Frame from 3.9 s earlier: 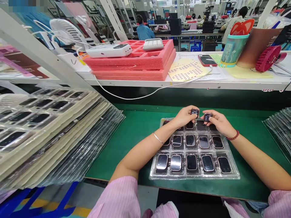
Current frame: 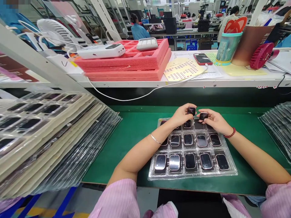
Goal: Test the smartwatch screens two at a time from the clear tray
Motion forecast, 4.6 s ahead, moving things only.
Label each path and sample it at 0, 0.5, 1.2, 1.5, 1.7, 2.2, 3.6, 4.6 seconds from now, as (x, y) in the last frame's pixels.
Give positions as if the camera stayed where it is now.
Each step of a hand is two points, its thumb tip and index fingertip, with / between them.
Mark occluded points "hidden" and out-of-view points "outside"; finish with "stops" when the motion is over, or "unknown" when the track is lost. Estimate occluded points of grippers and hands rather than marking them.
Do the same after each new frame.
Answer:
left hand: (193, 117)/(197, 108) (194, 117)/(197, 108) (192, 117)/(197, 109) (192, 117)/(197, 109) (195, 116)/(198, 109) (194, 116)/(198, 109) (196, 116)/(199, 108) (198, 113)/(197, 113)

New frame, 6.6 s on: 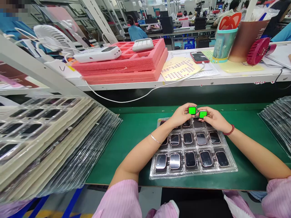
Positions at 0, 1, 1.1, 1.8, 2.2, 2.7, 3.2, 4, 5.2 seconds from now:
square smartwatch with black screen: (192, 110) (191, 109) (191, 109) (192, 107) (193, 112) (193, 112) (193, 113) (193, 112) (176, 118)
square smartwatch with black screen: (203, 114) (204, 112) (204, 111) (206, 107) (205, 113) (205, 114) (205, 114) (204, 113) (208, 164)
left hand: (192, 117)/(197, 107) (195, 118)/(195, 104) (196, 117)/(195, 104) (193, 105)/(196, 108) (194, 117)/(197, 108) (194, 116)/(198, 108) (193, 117)/(198, 109) (193, 118)/(198, 109) (178, 130)/(182, 113)
right hand: (202, 119)/(198, 111) (202, 120)/(199, 106) (201, 119)/(200, 105) (209, 105)/(202, 108) (201, 119)/(200, 112) (202, 119)/(200, 112) (202, 118)/(200, 112) (202, 119)/(200, 112) (222, 168)/(193, 149)

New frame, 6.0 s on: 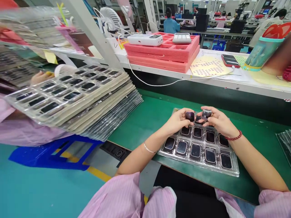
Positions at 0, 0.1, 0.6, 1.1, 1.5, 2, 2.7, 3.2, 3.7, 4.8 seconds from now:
square smartwatch with black screen: (190, 116) (191, 117) (191, 119) (191, 122) (195, 115) (192, 112) (196, 113) (198, 115) (197, 116) (199, 107)
square smartwatch with black screen: (206, 114) (207, 116) (218, 119) (236, 122) (208, 116) (207, 117) (207, 115) (205, 117) (204, 118) (211, 113)

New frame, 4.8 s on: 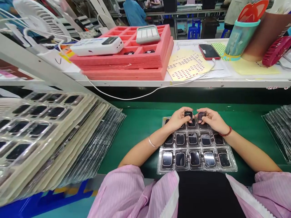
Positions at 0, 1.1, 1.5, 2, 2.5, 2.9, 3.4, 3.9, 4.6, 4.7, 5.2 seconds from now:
square smartwatch with black screen: (188, 115) (201, 125) (201, 125) (201, 125) (201, 125) (201, 125) hidden hidden hidden hidden hidden
square smartwatch with black screen: (201, 116) (213, 122) (213, 122) hidden hidden hidden hidden hidden hidden hidden hidden
square smartwatch with black screen: (169, 139) (169, 139) (170, 125) (185, 117) (183, 116) (183, 119) stops
square smartwatch with black screen: (180, 139) (180, 139) (187, 127) (193, 116) (192, 115) (194, 117) stops
left hand: (192, 118)/(192, 110) (172, 143)/(172, 138) (176, 128)/(176, 124) (183, 118)/(189, 109) (183, 121)/(187, 111) (184, 119)/(188, 116) (185, 121)/(187, 116) (184, 121)/(187, 117) (185, 119)/(187, 117) (185, 118)/(187, 117) (183, 121)/(186, 117)
right hand: (200, 118)/(196, 111) (185, 141)/(184, 138) (185, 132)/(186, 129) (195, 118)/(190, 111) (194, 116)/(188, 110) (193, 117)/(189, 114) (193, 119)/(190, 116) (192, 119)/(189, 118) (192, 118)/(189, 119) (193, 117)/(190, 118) (194, 120)/(189, 117)

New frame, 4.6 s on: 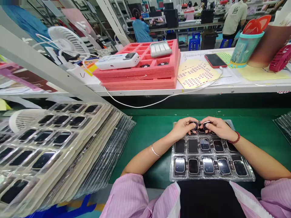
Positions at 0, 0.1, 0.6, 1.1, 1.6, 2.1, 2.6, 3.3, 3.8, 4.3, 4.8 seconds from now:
left hand: (198, 124)/(198, 123) (197, 123)/(198, 123) (195, 127)/(198, 122) (198, 131)/(197, 118) (196, 123)/(198, 121) (197, 128)/(198, 121) (198, 125)/(198, 123) (197, 126)/(198, 122) (196, 129)/(197, 120) stops

